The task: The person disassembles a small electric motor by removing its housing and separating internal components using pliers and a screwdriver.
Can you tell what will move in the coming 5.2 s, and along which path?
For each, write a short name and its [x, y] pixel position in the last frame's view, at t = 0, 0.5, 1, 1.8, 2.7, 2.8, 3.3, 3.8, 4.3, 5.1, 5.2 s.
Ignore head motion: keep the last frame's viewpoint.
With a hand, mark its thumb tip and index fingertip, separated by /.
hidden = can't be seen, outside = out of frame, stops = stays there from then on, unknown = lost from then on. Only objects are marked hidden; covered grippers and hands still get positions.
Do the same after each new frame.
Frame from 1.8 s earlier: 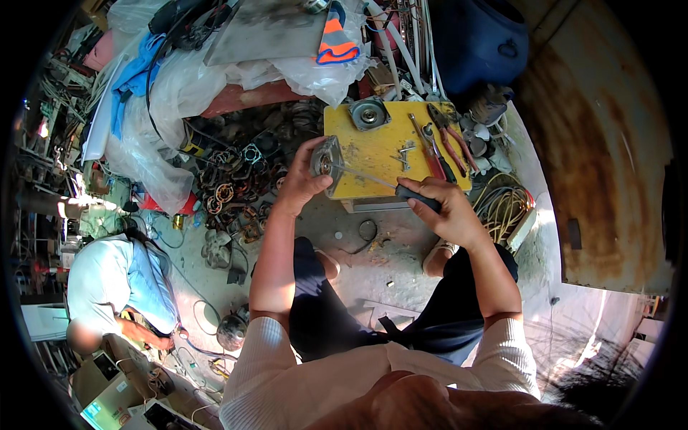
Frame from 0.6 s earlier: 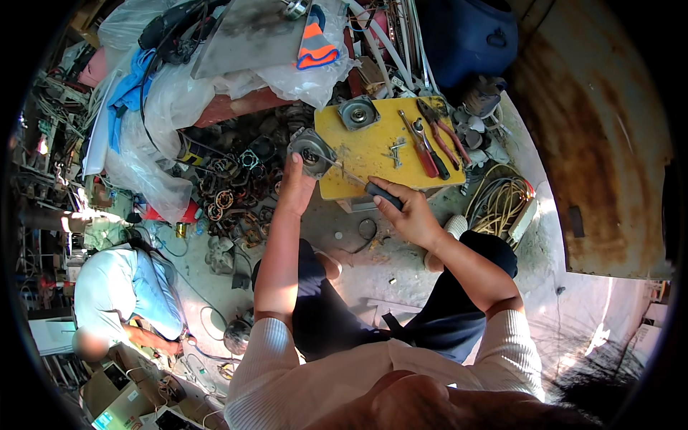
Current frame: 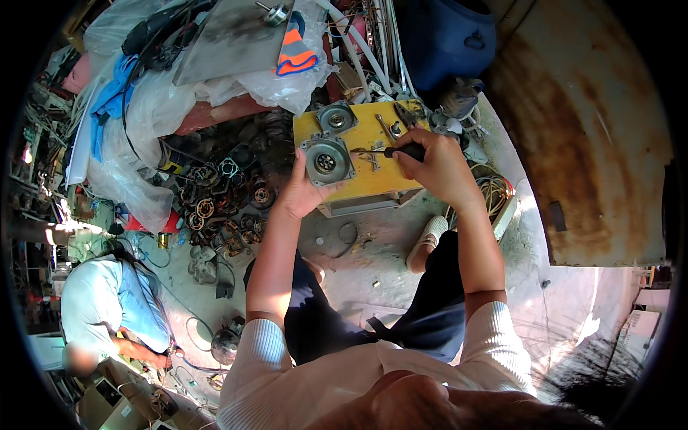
grey metal motor end cover: [326, 161] [343, 156] [342, 157] [341, 160] [337, 156] [343, 157] [352, 157] [339, 151] [317, 150] stops
long black-handled flat screwdriver: [391, 152] [426, 147] [414, 156] [414, 158] [428, 142] [423, 145] [434, 149] [414, 150] [395, 148] [390, 157] [390, 160]
dark spoked spring washer: hidden hidden hidden hidden [369, 137] [368, 140] [363, 144] [358, 148] [352, 153] stops
left hand: [292, 146]/[336, 143] [314, 140]/[351, 144] [311, 142]/[347, 145] [313, 140]/[349, 149] [310, 137]/[345, 145] [314, 137]/[352, 145] [325, 138]/[358, 145] [329, 164]/[334, 133] [291, 167]/[320, 130] [274, 154]/[319, 137] [276, 152]/[321, 137]
right hand: [399, 156]/[403, 150] [440, 147]/[443, 141] [432, 155]/[436, 149] [433, 161]/[434, 154] [449, 135]/[447, 136] [441, 138]/[442, 139] [453, 143]/[453, 144] [436, 140]/[435, 143] [421, 142]/[419, 139] [414, 158]/[421, 147] [413, 163]/[420, 149]

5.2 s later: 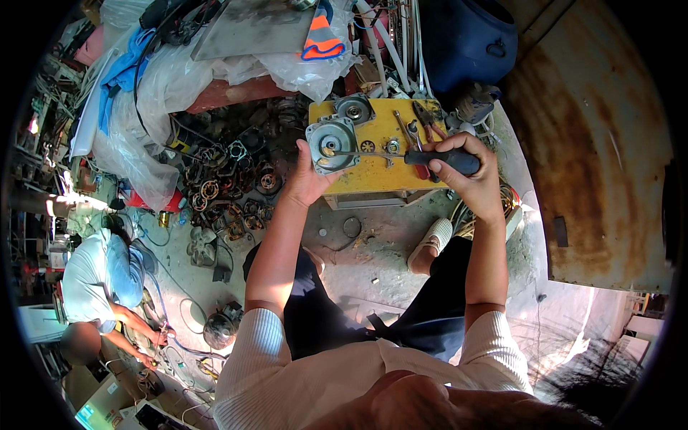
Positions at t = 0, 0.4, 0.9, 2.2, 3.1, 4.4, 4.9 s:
grey metal motor end cover: [332, 145] [329, 144] [332, 143] [365, 171] [341, 165] [308, 229] [294, 213]
long black-handled flat screwdriver: [407, 157] [401, 153] [461, 160] [380, 175] [419, 147] [476, 139] [482, 134]
left hand: [291, 139]/[336, 127] [286, 138]/[342, 126] [293, 139]/[340, 128] [350, 169]/[372, 151] [319, 165]/[346, 146] [301, 222]/[309, 232] [302, 213]/[285, 213]
right hand: [431, 163]/[439, 149] [426, 162]/[434, 148] [510, 138]/[502, 135] [372, 180]/[375, 169] [410, 154]/[413, 148] [464, 141]/[469, 123] [469, 134]/[479, 115]

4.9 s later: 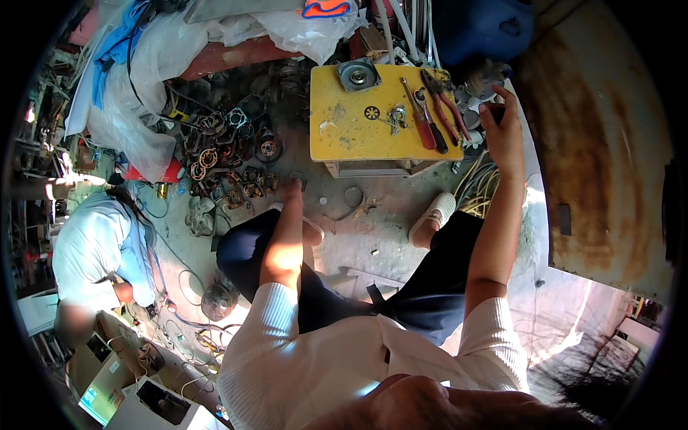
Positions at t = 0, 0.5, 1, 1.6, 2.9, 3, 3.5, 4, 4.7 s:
grey metal motor end cover: [358, 75] [358, 75] [368, 85] [321, 126] [293, 129] [293, 128] [291, 125] [294, 124] [285, 121]
long black-handled flat screwdriver: [496, 110] [530, 113] [542, 104] [411, 123] [386, 147] [386, 147] [382, 142] [376, 144] [355, 152]
left hand: [304, 180]/[286, 179] [351, 101]/[323, 68] [364, 112]/[343, 69] [307, 134]/[322, 98] [284, 139]/[308, 100] [283, 133]/[308, 99] [255, 106]/[303, 94] [256, 109]/[311, 96] [257, 109]/[296, 97]
right hand: [482, 108]/[493, 90] [520, 106]/[536, 97] [557, 120]/[538, 109] [443, 116]/[437, 109] [408, 142]/[391, 140] [408, 142]/[391, 140] [400, 144]/[386, 136] [390, 151]/[379, 140] [366, 164]/[357, 145]

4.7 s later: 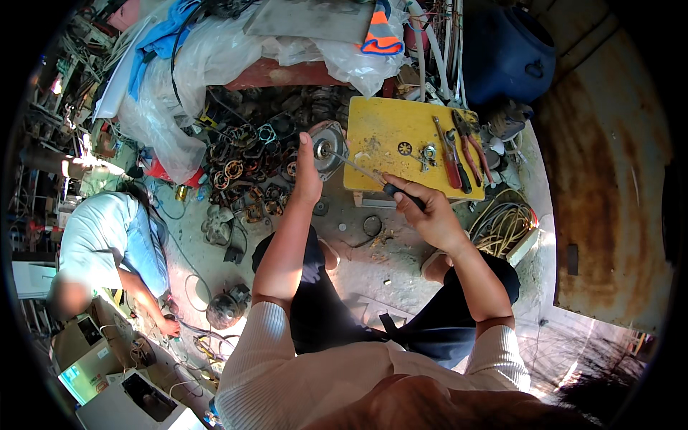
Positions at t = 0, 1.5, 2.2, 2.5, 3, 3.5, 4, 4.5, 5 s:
grey metal motor end cover: [326, 149] [311, 141] [321, 140] [324, 142] [334, 143] [408, 170] [395, 158] [389, 160] [382, 166]
long black-handled flat screwdriver: [386, 186] [376, 188] [376, 185] [375, 181] [424, 168] [455, 176] [470, 188] [455, 184] [452, 179]
shiny metal retaining ring: hidden hidden hidden hidden [389, 150] [398, 154] [407, 158] [416, 162] [416, 162]
left hand: [295, 133]/[332, 126] [261, 132]/[318, 112] [292, 125]/[328, 117] [292, 129]/[328, 120] [302, 121]/[343, 119] [392, 131]/[425, 146] [375, 122]/[411, 133] [372, 125]/[404, 133] [372, 126]/[404, 144]
right hand: [395, 198]/[387, 179] [390, 196]/[375, 179] [382, 194]/[372, 175] [381, 194]/[371, 177] [434, 185]/[432, 166] [461, 185]/[460, 171] [483, 206]/[482, 182] [469, 202]/[468, 178] [462, 191]/[457, 174]

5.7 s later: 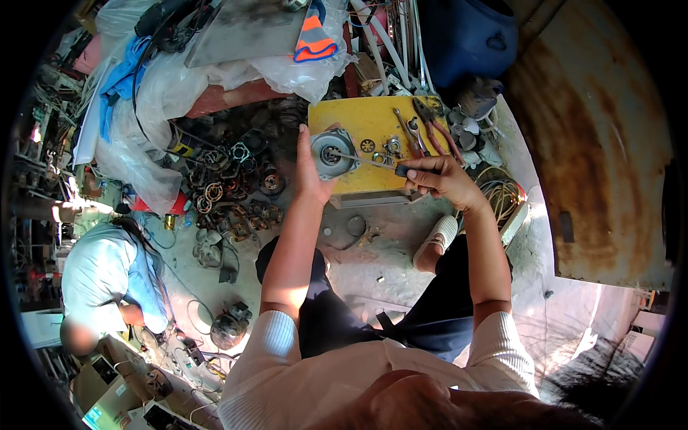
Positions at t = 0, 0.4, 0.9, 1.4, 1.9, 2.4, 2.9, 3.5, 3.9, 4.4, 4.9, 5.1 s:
grey metal motor end cover: [332, 154] [319, 148] [321, 148] [337, 153] [360, 159] [347, 152] [338, 155] [342, 159] [344, 170] [333, 159] [369, 175] [374, 180]
long black-handled flat screwdriver: [398, 169] [390, 170] [392, 172] [414, 153] [442, 168] [417, 171] [404, 170] [414, 174] [414, 181] [422, 170] [377, 184] [376, 182]
left hand: [297, 127]/[336, 128] [281, 129]/[322, 124] [281, 132]/[324, 124] [302, 127]/[340, 130] [335, 129]/[369, 140] [313, 126]/[350, 126] [303, 129]/[347, 129] [311, 129]/[343, 130] [322, 136]/[347, 137] [300, 130]/[344, 132] [347, 137]/[382, 143] [355, 142]/[386, 148]
right hand: [408, 173]/[399, 166] [401, 174]/[393, 168] [403, 177]/[395, 169] [426, 160]/[418, 153] [452, 177]/[450, 164] [426, 180]/[423, 168] [415, 180]/[411, 168] [428, 188]/[423, 168] [427, 193]/[419, 175] [432, 181]/[425, 158] [387, 191]/[376, 173] [387, 191]/[375, 174]

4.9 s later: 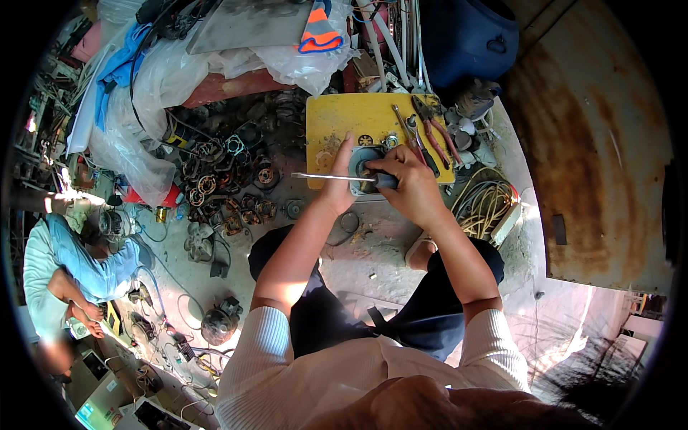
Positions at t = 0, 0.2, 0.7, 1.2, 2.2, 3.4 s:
grey metal motor end cover: [367, 170] [371, 175] [369, 175] [356, 164] [344, 174] [290, 210]
long black-handled flat screwdriver: [375, 180] [374, 178] [382, 168] [396, 166] [408, 138] [458, 124]
left hand: [346, 131]/[380, 139] [354, 136]/[384, 144] [349, 136]/[383, 142] [329, 129]/[368, 136] [320, 143]/[349, 146] [265, 196]/[286, 199]
right hand: [385, 186]/[374, 168] [384, 187]/[373, 170] [379, 174]/[380, 164] [380, 184]/[380, 178] [399, 150]/[408, 144] [440, 129]/[441, 129]

